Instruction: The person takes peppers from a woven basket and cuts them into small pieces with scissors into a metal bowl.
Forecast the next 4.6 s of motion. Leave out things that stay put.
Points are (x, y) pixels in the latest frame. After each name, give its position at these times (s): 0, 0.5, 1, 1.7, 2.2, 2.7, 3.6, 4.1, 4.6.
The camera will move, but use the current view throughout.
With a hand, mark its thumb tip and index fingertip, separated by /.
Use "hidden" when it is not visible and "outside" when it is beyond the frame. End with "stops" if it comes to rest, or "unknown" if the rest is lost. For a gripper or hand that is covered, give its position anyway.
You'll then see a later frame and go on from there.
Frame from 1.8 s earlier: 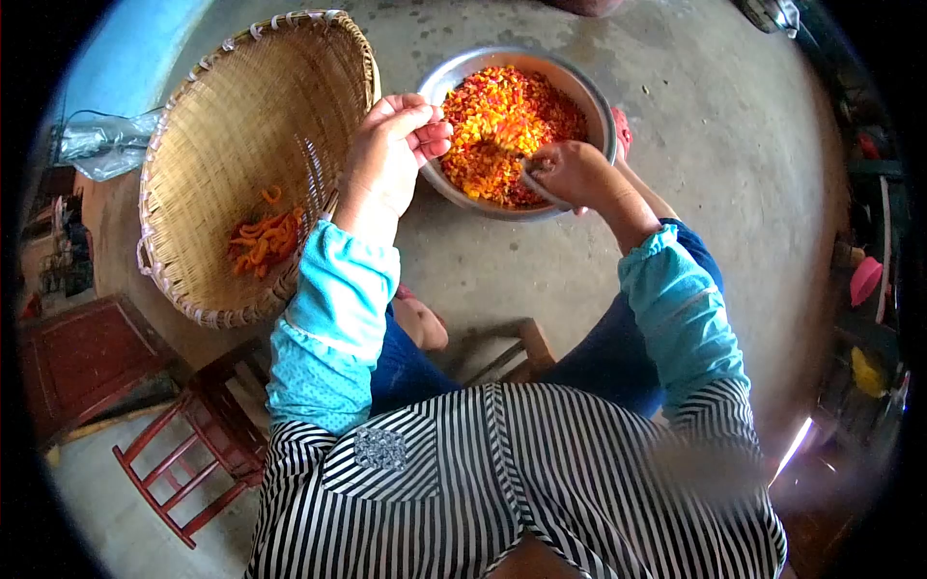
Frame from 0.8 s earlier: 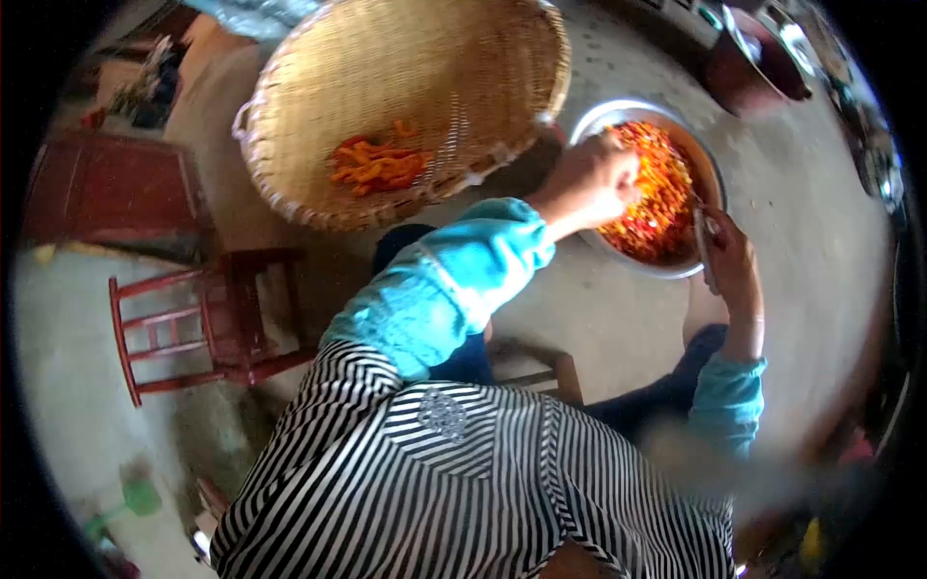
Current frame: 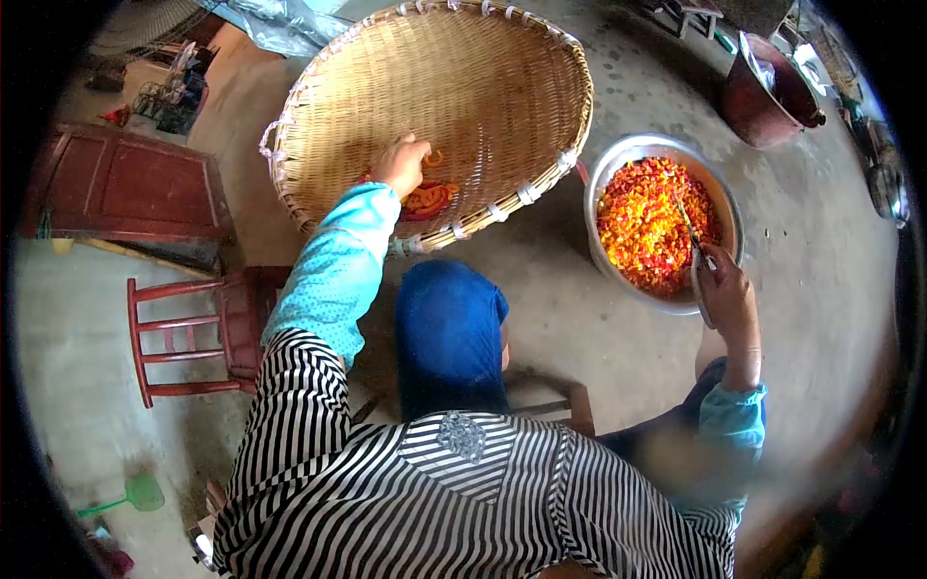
metal scissors: (695, 249) (693, 244) (699, 241) (682, 252) (678, 254) (676, 253) (672, 263) stops
yellow chili pepper: (433, 158) (436, 158) (453, 126) (652, 193) stops
left hand: (412, 159)/(420, 150) (427, 163)/(429, 158) (444, 116)/(449, 124) (637, 173)/(652, 188) (634, 176)/(646, 189) (638, 179)/(649, 184) (626, 173)/(637, 180) (634, 175)/(638, 182) (631, 163)/(640, 178)
right hand: (703, 266)/(704, 248) (701, 267)/(705, 248) (698, 262)/(705, 241) (667, 286)/(693, 255) (662, 286)/(687, 253) (669, 280)/(687, 257) (659, 288)/(675, 266) (659, 283)/(669, 267) (655, 293)/(663, 270)

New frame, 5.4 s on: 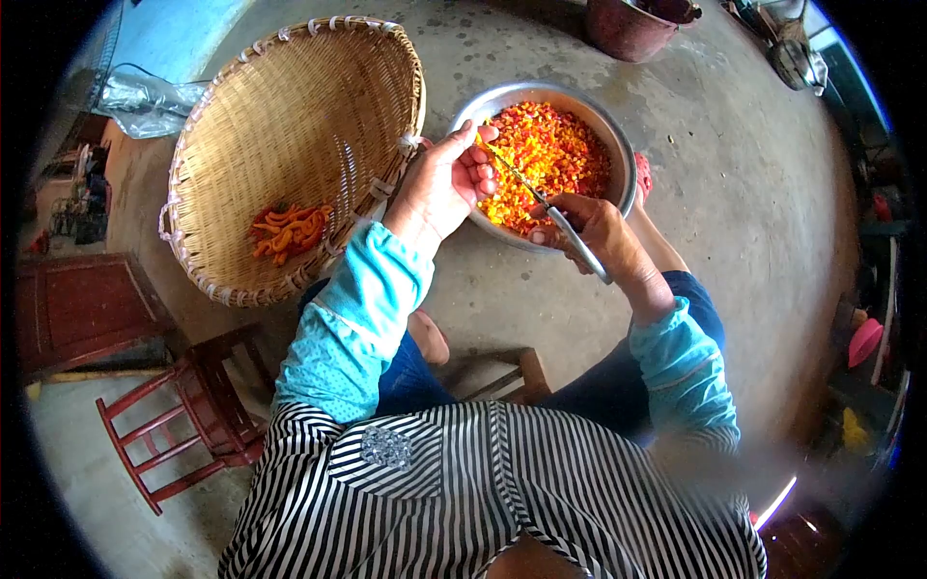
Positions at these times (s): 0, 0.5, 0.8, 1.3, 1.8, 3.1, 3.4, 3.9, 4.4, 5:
yellow chili pepper: (487, 146) (488, 142) (491, 149) (484, 129) (499, 166) (508, 181) stops
left hand: (466, 124)/(490, 135) (466, 124)/(492, 136) (473, 129)/(491, 144) (471, 136)/(472, 134) (496, 157)/(503, 158) (510, 173)/(509, 170) stops
right hand: (535, 238)/(545, 214) (539, 234)/(549, 223) (540, 233)/(553, 218) (560, 225)/(559, 208) (554, 220)/(558, 207) (550, 220)/(558, 207) (551, 219)/(559, 213) (550, 216)/(559, 218) (554, 216)/(561, 218) (551, 224)/(557, 229)

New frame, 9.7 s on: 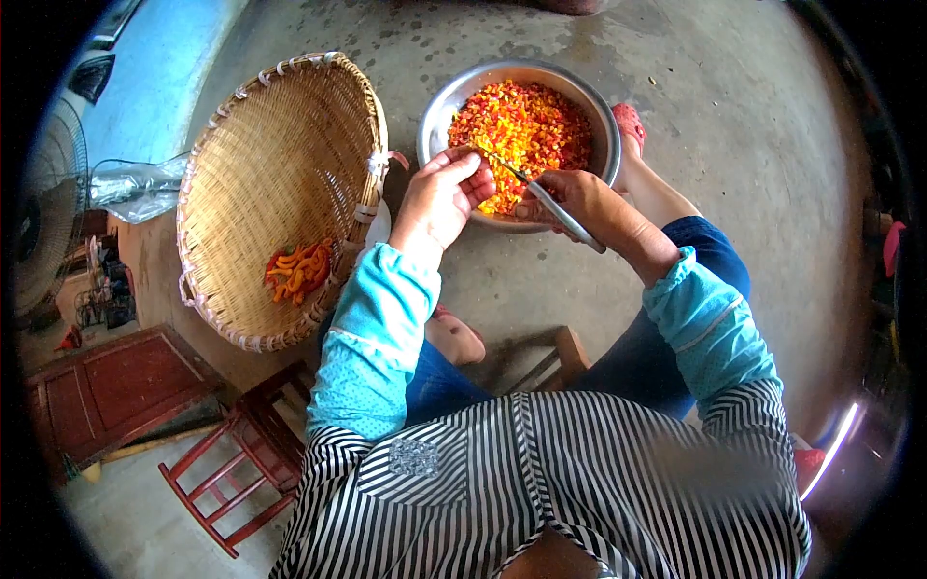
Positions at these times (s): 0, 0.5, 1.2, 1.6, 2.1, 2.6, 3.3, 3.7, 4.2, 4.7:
metal scissors: (529, 182) (527, 182) (528, 184) (526, 184) (533, 173) (525, 182) (529, 177) (538, 161) (529, 167) (528, 166)
left hand: (469, 155)/(472, 151) (471, 157)/(472, 151) (469, 159)/(469, 153) (469, 156)/(467, 153) (465, 155)/(464, 151) (464, 154)/(464, 147) (462, 153)/(461, 150) (480, 187)/(487, 160) (344, 163)/(346, 147) (282, 267)/(278, 249)
right hand: (534, 196)/(538, 194) (534, 196)/(539, 194) (528, 203)/(540, 199) (528, 202)/(533, 193) (525, 197)/(534, 190) (512, 208)/(527, 198) (525, 194)/(531, 191) (518, 175)/(539, 190) (510, 185)/(528, 191) (514, 184)/(528, 188)

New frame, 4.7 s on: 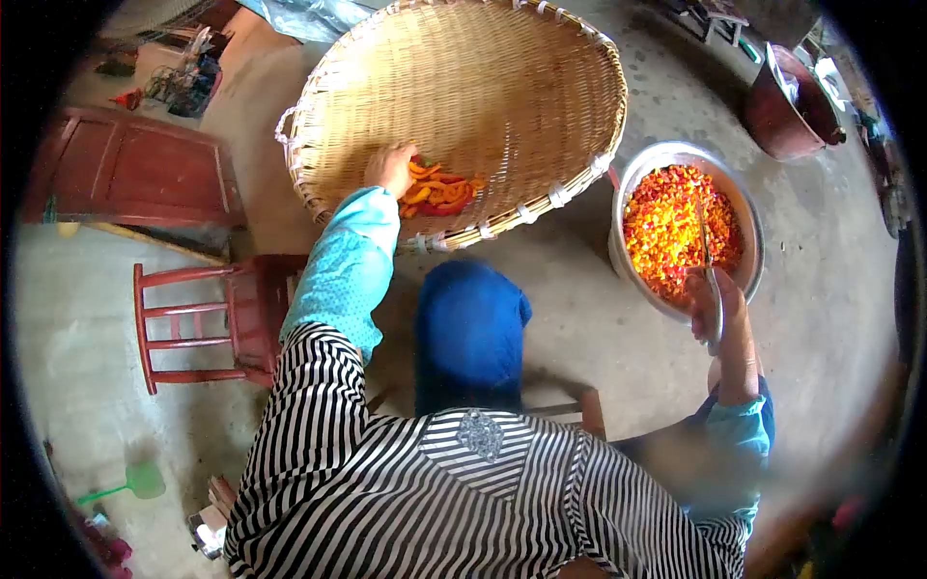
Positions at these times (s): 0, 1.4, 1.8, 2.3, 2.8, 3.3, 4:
red chili pepper: hidden (708, 212) (701, 217) (699, 224) (711, 228) (716, 220) (713, 247)
left hand: (407, 171)/(415, 153) (656, 189)/(679, 187) (656, 198)/(674, 195) (654, 193)/(651, 193) (663, 185)/(661, 186) (668, 176)/(667, 179) (671, 190)/(669, 193)
right hand: (695, 273)/(693, 279) (705, 307)/(684, 283) (699, 304)/(683, 299) (696, 302)/(684, 295) (701, 300)/(689, 294) (698, 300)/(689, 296) (694, 302)/(685, 293)

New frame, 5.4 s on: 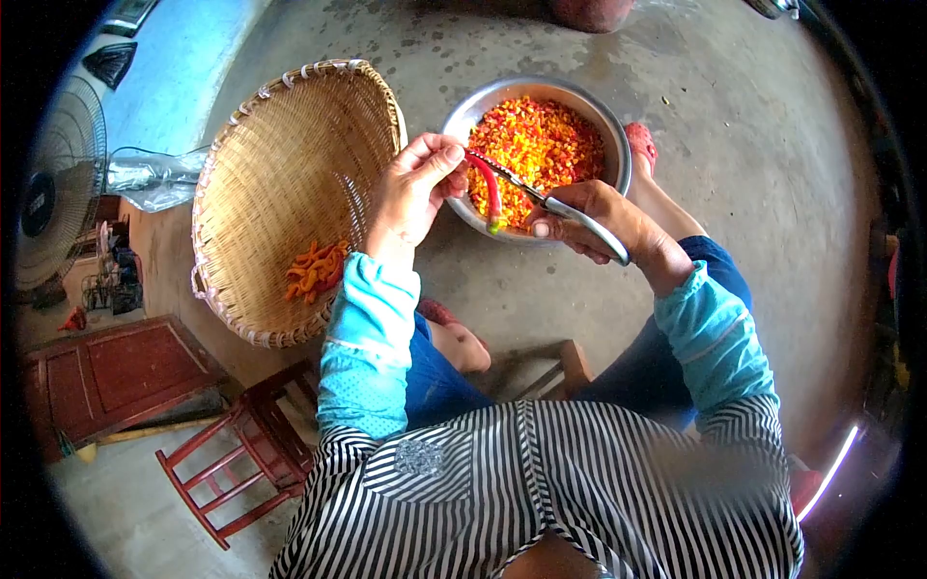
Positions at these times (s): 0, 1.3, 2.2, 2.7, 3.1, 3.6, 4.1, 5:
red chili pepper: (488, 178) (433, 159) (440, 163) (435, 157) (427, 152) (431, 160) stops
left hand: (454, 149)/(460, 149) (410, 141)/(425, 150) (439, 146)/(448, 148) (432, 138)/(434, 141) (416, 134)/(416, 135) (418, 137)/(421, 143) (419, 140)/(425, 147) (433, 143)/(437, 147)
right hand: (536, 228)/(544, 228) (553, 204)/(555, 179) (551, 207)/(556, 190) (536, 212)/(549, 187) (523, 231)/(536, 216) (522, 232)/(537, 212) (525, 233)/(532, 204) (524, 236)/(534, 216)

